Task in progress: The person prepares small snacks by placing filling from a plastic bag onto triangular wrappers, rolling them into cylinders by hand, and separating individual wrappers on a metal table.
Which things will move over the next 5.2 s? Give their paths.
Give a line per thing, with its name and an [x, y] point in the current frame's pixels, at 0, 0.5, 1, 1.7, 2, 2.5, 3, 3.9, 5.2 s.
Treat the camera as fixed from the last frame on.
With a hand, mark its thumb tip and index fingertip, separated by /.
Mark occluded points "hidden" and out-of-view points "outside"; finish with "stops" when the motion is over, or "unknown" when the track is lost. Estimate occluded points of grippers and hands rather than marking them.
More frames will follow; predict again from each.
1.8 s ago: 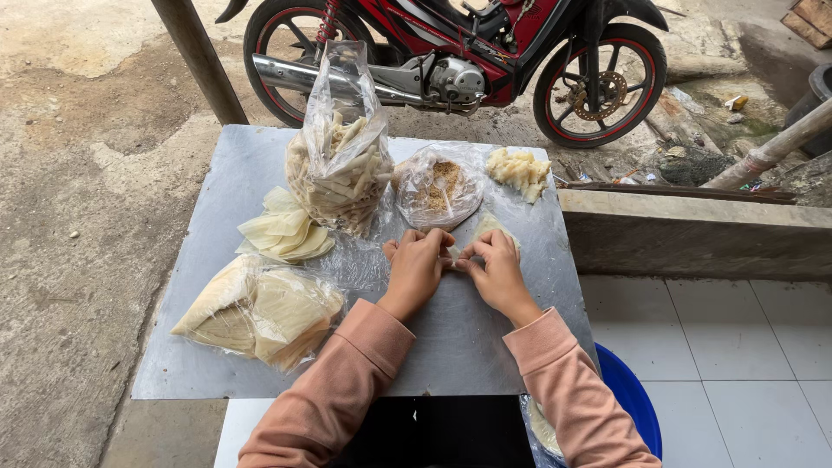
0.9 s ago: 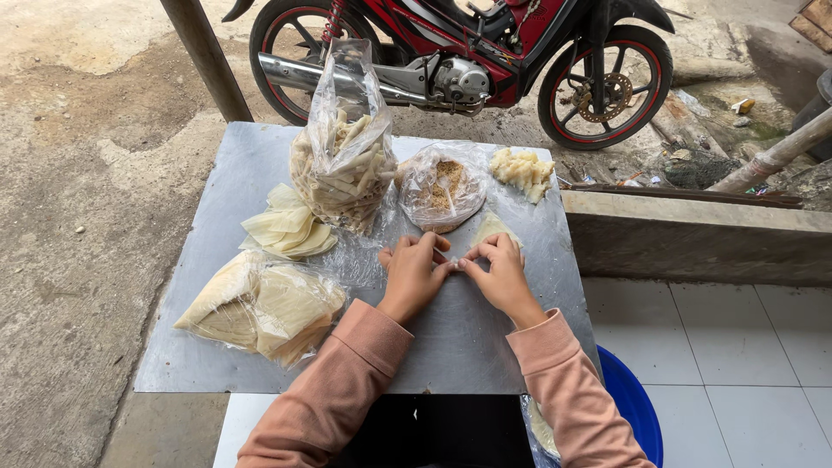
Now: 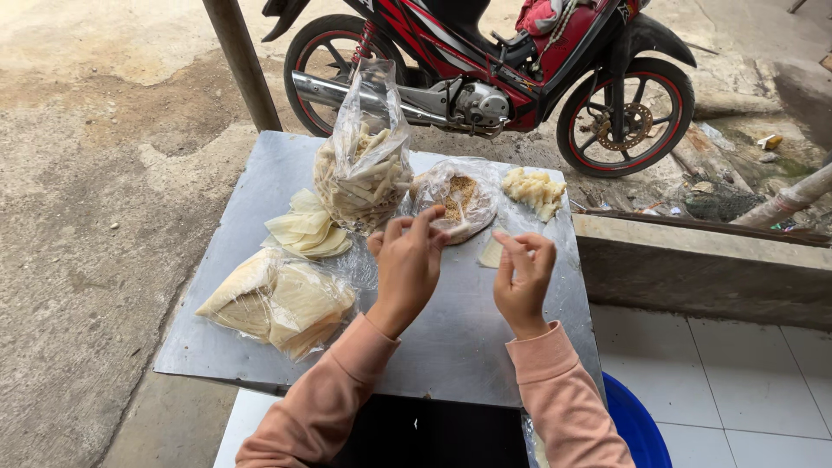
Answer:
small pale pastry wrapper: [493, 251] [497, 245] [493, 247] [469, 271] [469, 271] [469, 271] [469, 271] [469, 271] [465, 277]
small clear plastic spoon: [460, 211] [460, 211] [460, 211] [467, 211] [473, 193] [472, 183] [481, 203] [493, 268] [444, 193]
left hand: [446, 235]/[443, 212] [381, 119]/[370, 92] [472, 243]/[471, 224] [455, 271]/[456, 248] [452, 270]/[452, 248] [456, 274]/[446, 249] [442, 275]/[446, 253] [445, 282]/[443, 255] [450, 277]/[450, 253]
right hand: [505, 248]/[495, 235] [486, 261]/[489, 256] [494, 248]/[499, 249] [467, 233]/[481, 214] [481, 189]/[484, 188] [484, 168]/[486, 166] [502, 187]/[497, 189] [528, 261]/[520, 262] [506, 228]/[515, 220]

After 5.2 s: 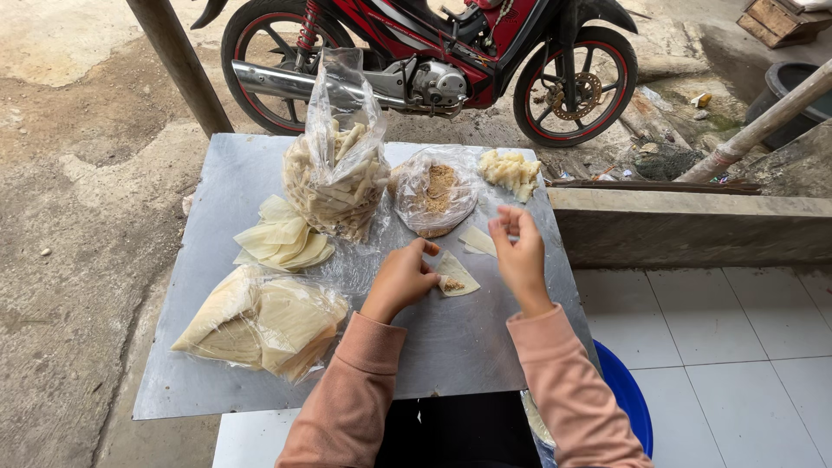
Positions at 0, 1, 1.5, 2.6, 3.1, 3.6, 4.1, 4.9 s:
small pale pastry wrapper: [455, 276] [444, 269] [454, 277] [445, 267] [446, 266] [447, 258] [447, 261] [455, 259]
left hand: [437, 276]/[434, 250] [441, 281]/[440, 252] [447, 294]/[454, 268] [438, 276]/[443, 254] [441, 274]/[441, 254] [440, 266]/[443, 245] [437, 258]/[443, 240] [435, 257]/[435, 231]
right hand: [490, 219]/[497, 209] [455, 287]/[449, 278] [452, 297]/[449, 285] [451, 275]/[455, 272] [453, 275]/[456, 268] [454, 270]/[458, 262] [454, 262]/[454, 256] [447, 267]/[450, 246]

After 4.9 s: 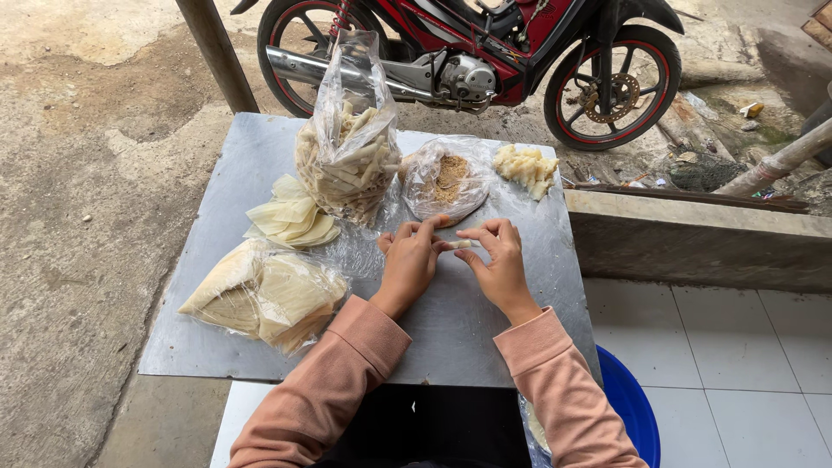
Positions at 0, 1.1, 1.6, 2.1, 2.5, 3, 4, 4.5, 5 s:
small pale pastry wrapper: hidden [486, 234] [489, 235] [489, 228] [496, 222] [468, 261] stops
small clear plastic spoon: hidden hidden hidden hidden hidden [469, 176] [510, 198] [487, 259] [496, 262]
left hand: [444, 243]/[445, 217] [372, 81]/[355, 47] [469, 247]/[472, 227] [477, 236]/[474, 213] [477, 233]/[478, 208] [476, 228]/[474, 203] [468, 243]/[463, 218] [446, 265]/[441, 236] [450, 258]/[438, 233]
right hand: [454, 254]/[459, 233] [489, 242]/[495, 232] [503, 227]/[504, 223] [515, 243]/[492, 237] [515, 216]/[513, 202] [477, 162]/[474, 161] [545, 199]/[534, 198] [510, 258]/[500, 253] [525, 262]/[517, 256]

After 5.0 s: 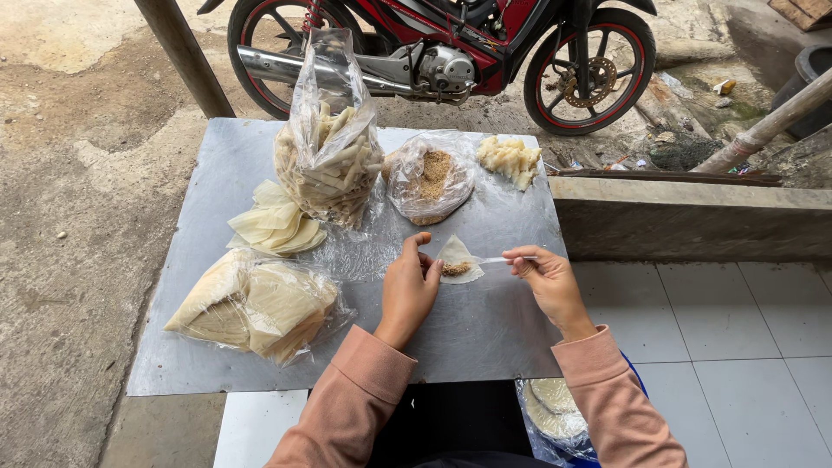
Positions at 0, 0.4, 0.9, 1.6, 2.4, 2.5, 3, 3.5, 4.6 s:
small pale pastry wrapper: [458, 263] [458, 263] [458, 263] [459, 261] [457, 255] [457, 255] [447, 252] [456, 259] [453, 244]
small clear plastic spoon: [486, 261] [448, 181] hidden hidden hidden hidden hidden hidden hidden
left hand: [440, 261]/[426, 236] [440, 261]/[434, 235] [450, 269]/[441, 236] [449, 273]/[451, 240] [451, 277]/[457, 248] [445, 270]/[455, 247] [446, 260]/[444, 239] [451, 268]/[455, 249] [451, 249]/[449, 230]
right hand: [516, 260]/[507, 254] [458, 191]/[471, 167] [478, 274]/[486, 266] [479, 269]/[486, 262] [462, 274]/[457, 266] [458, 277]/[454, 268] [450, 263]/[456, 257] [460, 269]/[461, 265] [458, 251]/[462, 245]

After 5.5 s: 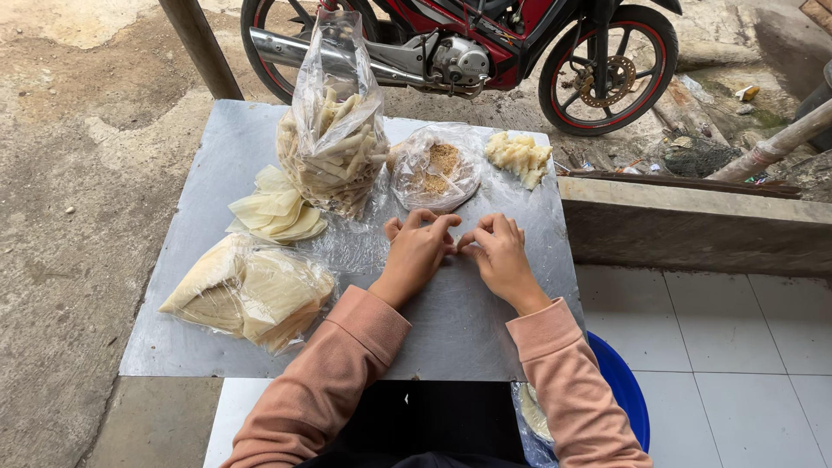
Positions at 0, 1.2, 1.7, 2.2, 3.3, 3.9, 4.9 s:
small pale pastry wrapper: [455, 247] [462, 238] [339, 66] hidden hidden hidden hidden
small stack of triangular wrappers: [273, 205] [273, 205] [273, 205] [273, 205] [278, 209] hidden [438, 233]
left hand: [451, 248]/[457, 222] [451, 239]/[450, 210] [336, 66]/[310, 24] [271, 185]/[226, 148] [275, 222]/[263, 175] [279, 208]/[278, 201] [441, 240]/[434, 223]
right hand: [466, 252]/[464, 245] [458, 243]/[463, 228] [470, 243]/[484, 223] [468, 243]/[478, 226] [466, 246]/[472, 233] [467, 248]/[472, 235] [446, 257]/[459, 233]

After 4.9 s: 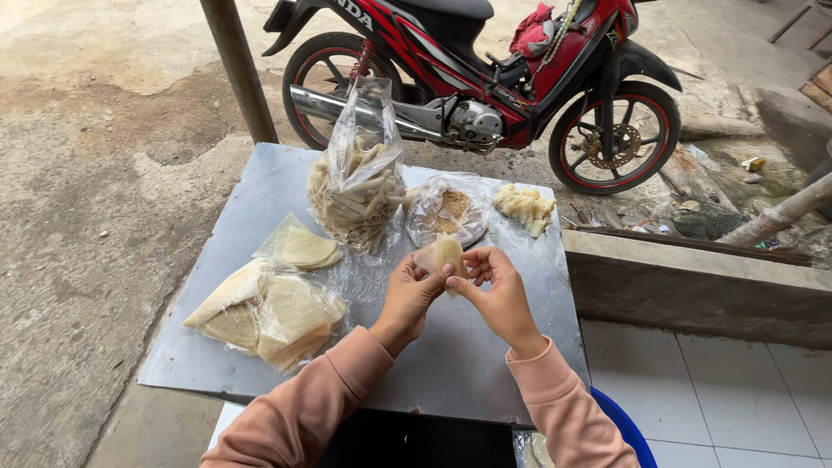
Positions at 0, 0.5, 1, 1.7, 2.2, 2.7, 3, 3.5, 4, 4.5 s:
small stack of triangular wrappers: [442, 257] [460, 256] [447, 241] [455, 248] [463, 247] [461, 263] stops
small pale pastry wrapper: hidden hidden [507, 207] [495, 194] stops
small pale pastry wrapper: hidden hidden hidden hidden hidden hidden [487, 262] [501, 252] stops
left hand: [446, 265]/[440, 250] [456, 265]/[457, 253] [440, 259]/[429, 237] [447, 266]/[436, 240] [462, 269]/[453, 244] [472, 274]/[463, 251] [464, 272]/[462, 255] [456, 268]/[454, 251] stops
right hand: [449, 280]/[462, 259] [472, 266]/[464, 258] [524, 247]/[519, 237] [490, 270]/[497, 244] [480, 264]/[472, 262] [480, 275]/[472, 275] [492, 265]/[483, 256] [514, 262]/[502, 247] [508, 268]/[497, 253] [482, 271]/[490, 249]

